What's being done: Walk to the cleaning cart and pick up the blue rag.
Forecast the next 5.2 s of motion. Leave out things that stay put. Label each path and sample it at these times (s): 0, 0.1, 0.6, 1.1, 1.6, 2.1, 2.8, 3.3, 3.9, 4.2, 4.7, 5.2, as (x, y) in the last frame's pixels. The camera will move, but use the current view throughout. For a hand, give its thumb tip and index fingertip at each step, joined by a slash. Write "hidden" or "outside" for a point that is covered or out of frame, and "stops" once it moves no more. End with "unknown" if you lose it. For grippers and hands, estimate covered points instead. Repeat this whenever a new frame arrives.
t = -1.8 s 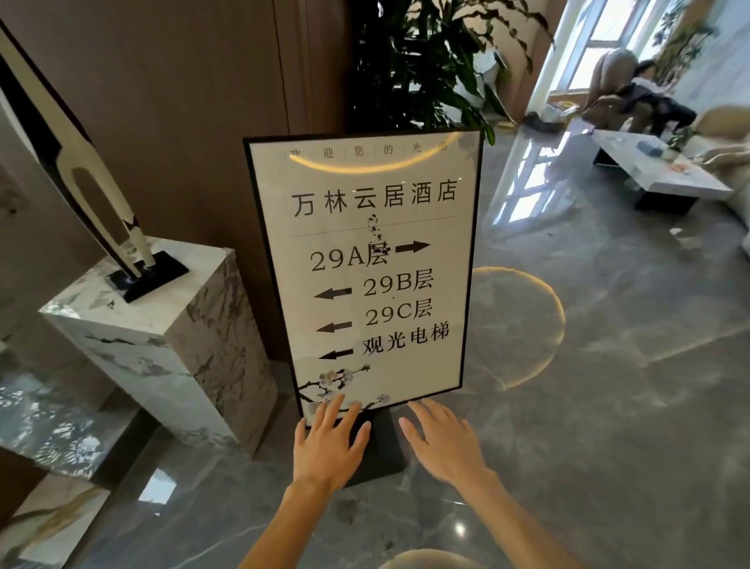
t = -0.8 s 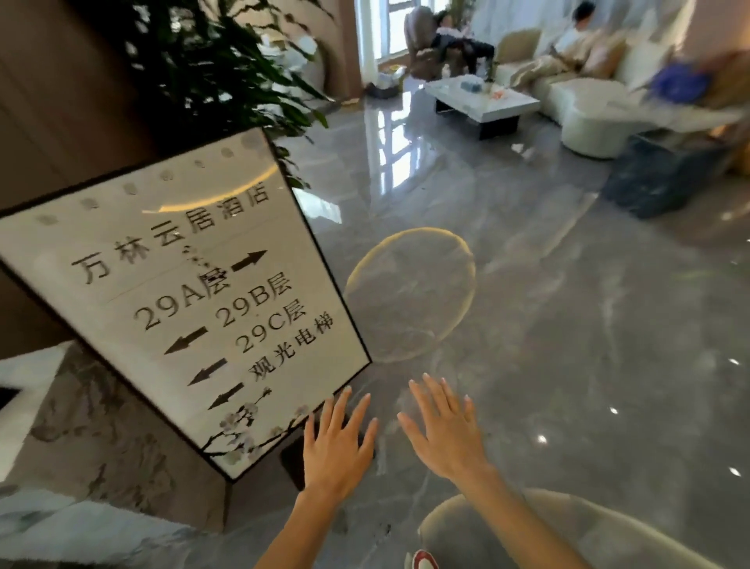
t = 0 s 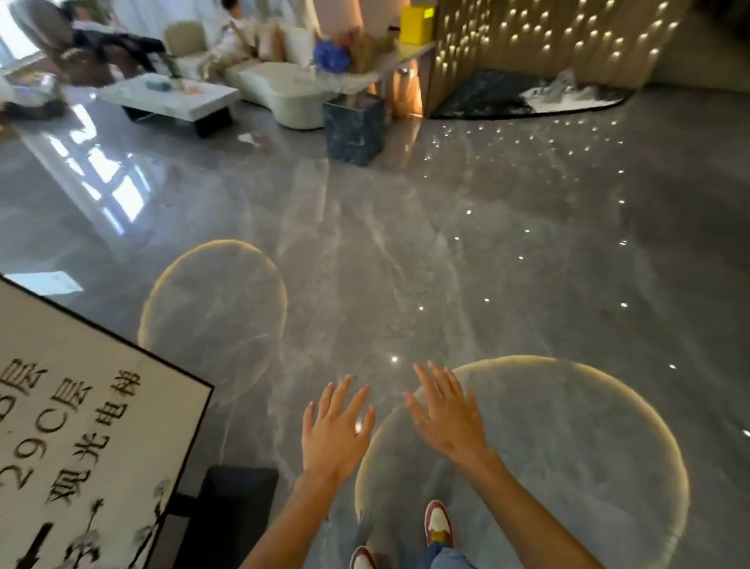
left hand: (372, 409)/(365, 380) (392, 406)/(386, 377) (545, 417)/(532, 386) (721, 461)/(717, 428) outside outside outside outside unknown
right hand: (409, 393)/(419, 363) (429, 395)/(440, 364) (578, 421)/(590, 392) outside outside outside outside unknown

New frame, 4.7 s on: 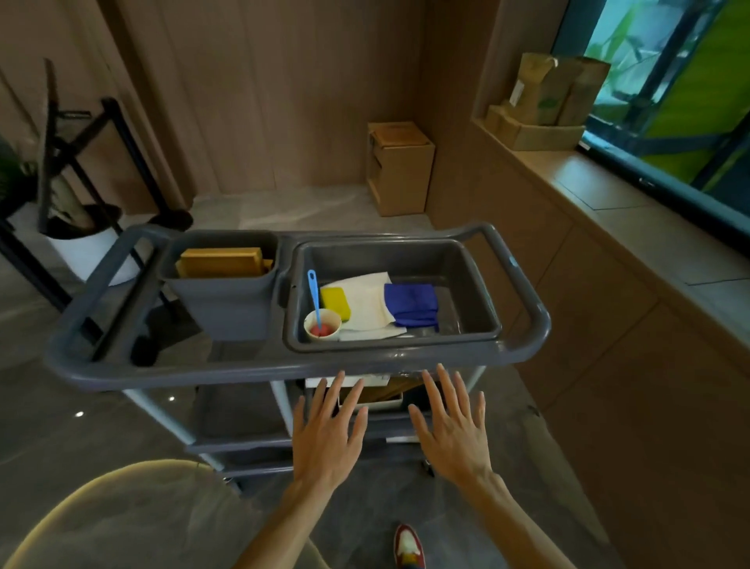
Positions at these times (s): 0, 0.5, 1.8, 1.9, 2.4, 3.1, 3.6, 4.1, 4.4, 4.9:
blue rag: (411, 304) (411, 304) (411, 304) (411, 304) (411, 304) (410, 300) (411, 298) (414, 294) (416, 290) (417, 265)
left hand: (364, 409)/(360, 379) (399, 327)/(389, 310) (397, 299)/(392, 295) (398, 299)/(395, 294) (398, 305)/(389, 296) (396, 307)/(388, 301) (395, 303)/(389, 303) (397, 295)/(390, 298) (400, 292)/(391, 291) (397, 271)/(394, 267)
right hand: (415, 409)/(429, 370) (449, 326)/(455, 299) (429, 300)/(428, 299) (426, 301)/(425, 296) (425, 309)/(423, 295) (427, 307)/(425, 302) (428, 302)/(427, 300) (435, 298)/(430, 295) (435, 293)/(429, 288) (436, 270)/(432, 264)

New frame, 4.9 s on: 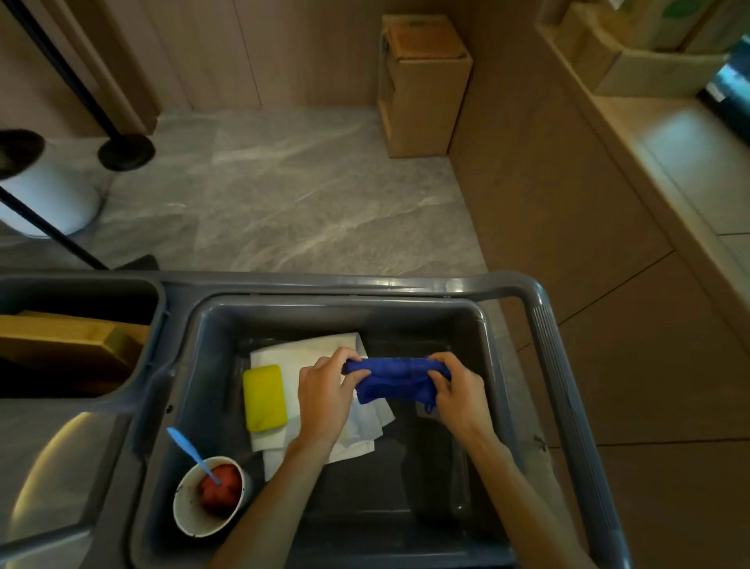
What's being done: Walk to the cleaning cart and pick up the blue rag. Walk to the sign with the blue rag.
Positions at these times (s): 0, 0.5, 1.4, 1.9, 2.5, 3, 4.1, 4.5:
blue rag: (396, 379) (410, 337) (430, 203) (344, 235) (135, 395) outside hidden hidden
left hand: (364, 370)/(358, 361) (363, 324)/(363, 304) (342, 168)/(350, 132) (239, 217)/(230, 173) outside outside unknown
right hand: (432, 375)/(425, 363) (460, 328)/(451, 313) (509, 173)/(497, 157) (419, 181)/(410, 174) (222, 302)/(206, 306) outside unknown

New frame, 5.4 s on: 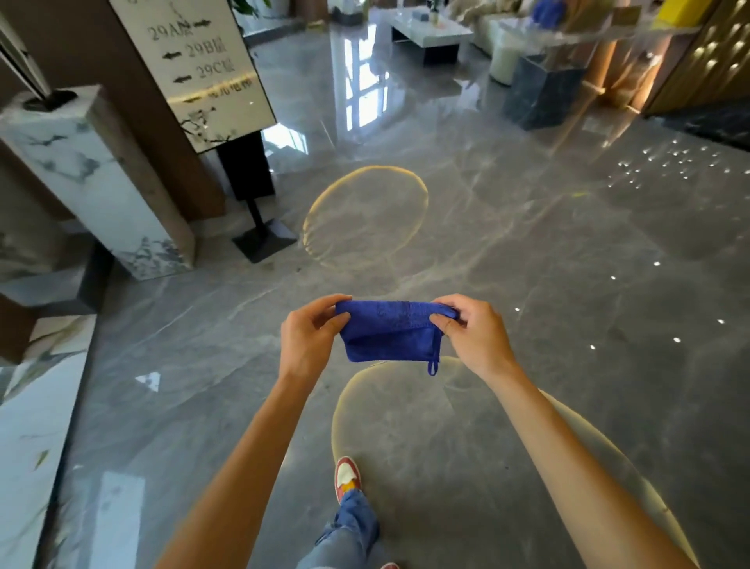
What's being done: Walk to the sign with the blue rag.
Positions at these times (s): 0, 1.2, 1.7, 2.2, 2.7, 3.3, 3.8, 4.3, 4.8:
blue rag: (393, 330) (277, 198) (277, 148) (270, 129) (241, 104) (225, 86) (218, 70) (221, 53) (214, 49)
left hand: (340, 317)/(348, 300) (239, 200)/(237, 186) (245, 152)/(244, 138) (240, 130)/(238, 115) (215, 106)/(212, 93) (201, 85)/(199, 78) (194, 67)/(192, 61) (198, 51)/(197, 49) (194, 44)/(188, 38)
right hand: (435, 320)/(429, 312) (305, 186)/(294, 177) (300, 138)/(292, 128) (289, 119)/(283, 115) (260, 98)/(253, 92) (242, 77)/(237, 74) (232, 63)/(230, 63) (229, 47)/(225, 39) (221, 41)/(220, 46)

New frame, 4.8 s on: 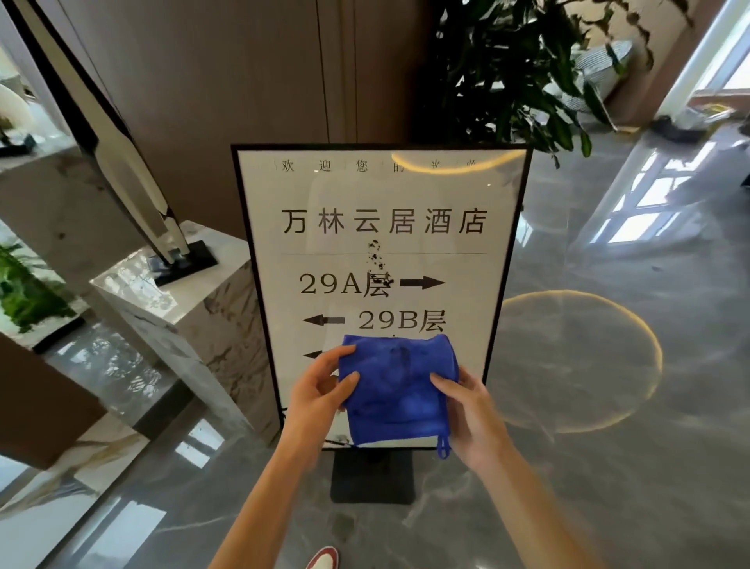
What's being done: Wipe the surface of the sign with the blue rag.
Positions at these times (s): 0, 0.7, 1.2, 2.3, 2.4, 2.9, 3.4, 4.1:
blue rag: (397, 388) (383, 375) (407, 334) (465, 273) (454, 266) (456, 250) (431, 237) (429, 237)
left hand: (356, 372)/(353, 348) (350, 351)/(357, 328) (333, 305)/(338, 282) (274, 266)/(262, 240) (275, 267)/(263, 240) (279, 275)/(267, 246) (275, 267)/(260, 240) (275, 271)/(260, 246)
right hand: (427, 377)/(427, 359) (407, 361)/(388, 358) (434, 334)/(419, 328) (460, 261)/(452, 274) (445, 253)/(453, 253) (456, 240)/(482, 227) (431, 228)/(464, 198) (440, 219)/(455, 197)

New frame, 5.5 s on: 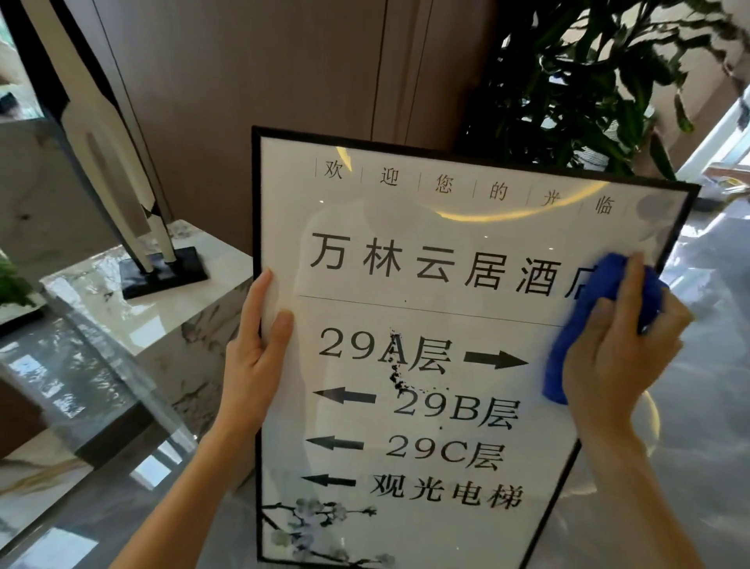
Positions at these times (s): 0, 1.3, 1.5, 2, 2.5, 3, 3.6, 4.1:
blue rag: (600, 319) (383, 408) (477, 374) (546, 353) (321, 444) (371, 438) (428, 436) (297, 522)
left hand: (286, 312)/(263, 270) (273, 359)/(265, 323) (273, 358)/(267, 323) (273, 358)/(264, 323) (270, 358)/(260, 323) (272, 360)/(259, 323) (277, 361)/(262, 321) (274, 359)/(255, 323)
right hand: (617, 301)/(650, 261) (389, 414)/(362, 386) (484, 347)/(472, 366) (545, 358)/(575, 328) (325, 443)/(301, 427) (360, 443)/(347, 445) (418, 435)/(427, 414) (290, 526)/(262, 511)

